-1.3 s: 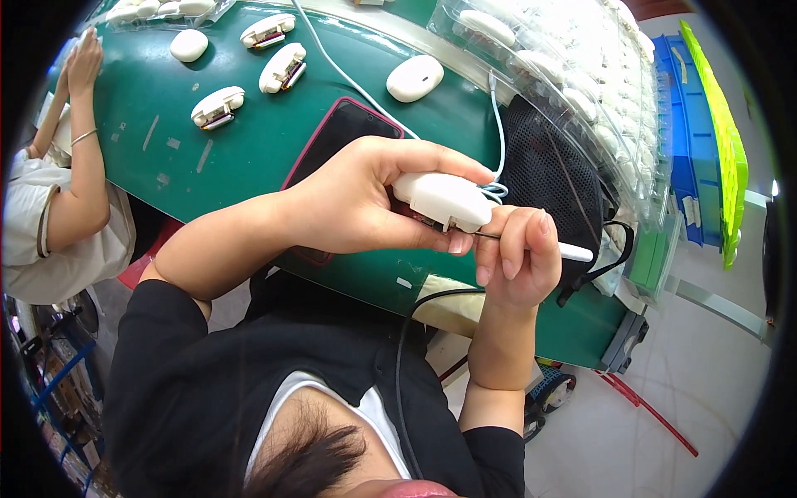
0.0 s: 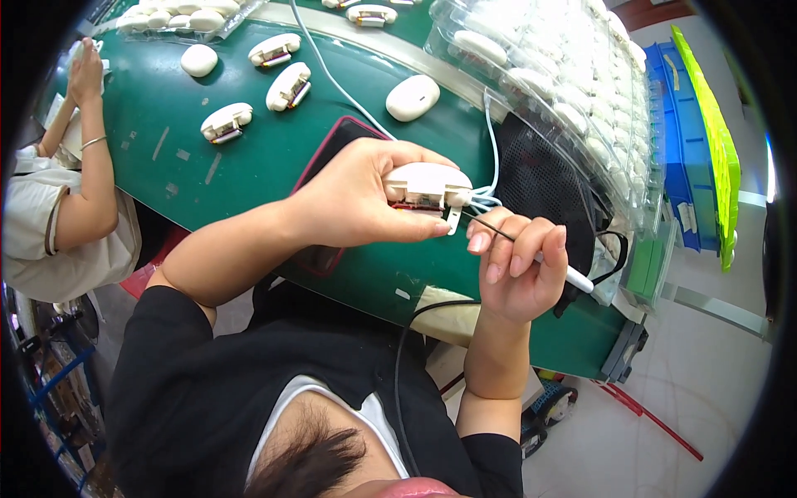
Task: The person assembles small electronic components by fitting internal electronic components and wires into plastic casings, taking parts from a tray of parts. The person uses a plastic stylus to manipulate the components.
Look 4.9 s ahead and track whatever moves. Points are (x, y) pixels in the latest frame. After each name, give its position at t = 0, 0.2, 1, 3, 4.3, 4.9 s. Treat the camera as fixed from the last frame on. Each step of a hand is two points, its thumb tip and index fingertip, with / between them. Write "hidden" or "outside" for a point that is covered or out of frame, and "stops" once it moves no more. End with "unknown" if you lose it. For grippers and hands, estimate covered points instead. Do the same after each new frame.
white oval electronic casing: (427, 188) (429, 185) (424, 173) (482, 150) (424, 157) (147, 42)
white-handled stylus tool: (533, 253) (542, 258) (534, 263) (530, 225) (512, 280) (522, 290)
left hand: (441, 231)/(458, 182) (443, 229)/(458, 175) (437, 213)/(446, 161) (477, 191)/(484, 152) (444, 193)/(431, 137) (157, 54)/(157, 45)
right hand: (564, 228)/(517, 271) (567, 231)/(519, 267) (539, 231)/(493, 257) (567, 241)/(523, 245) (490, 249)/(474, 265) (504, 253)/(480, 265)

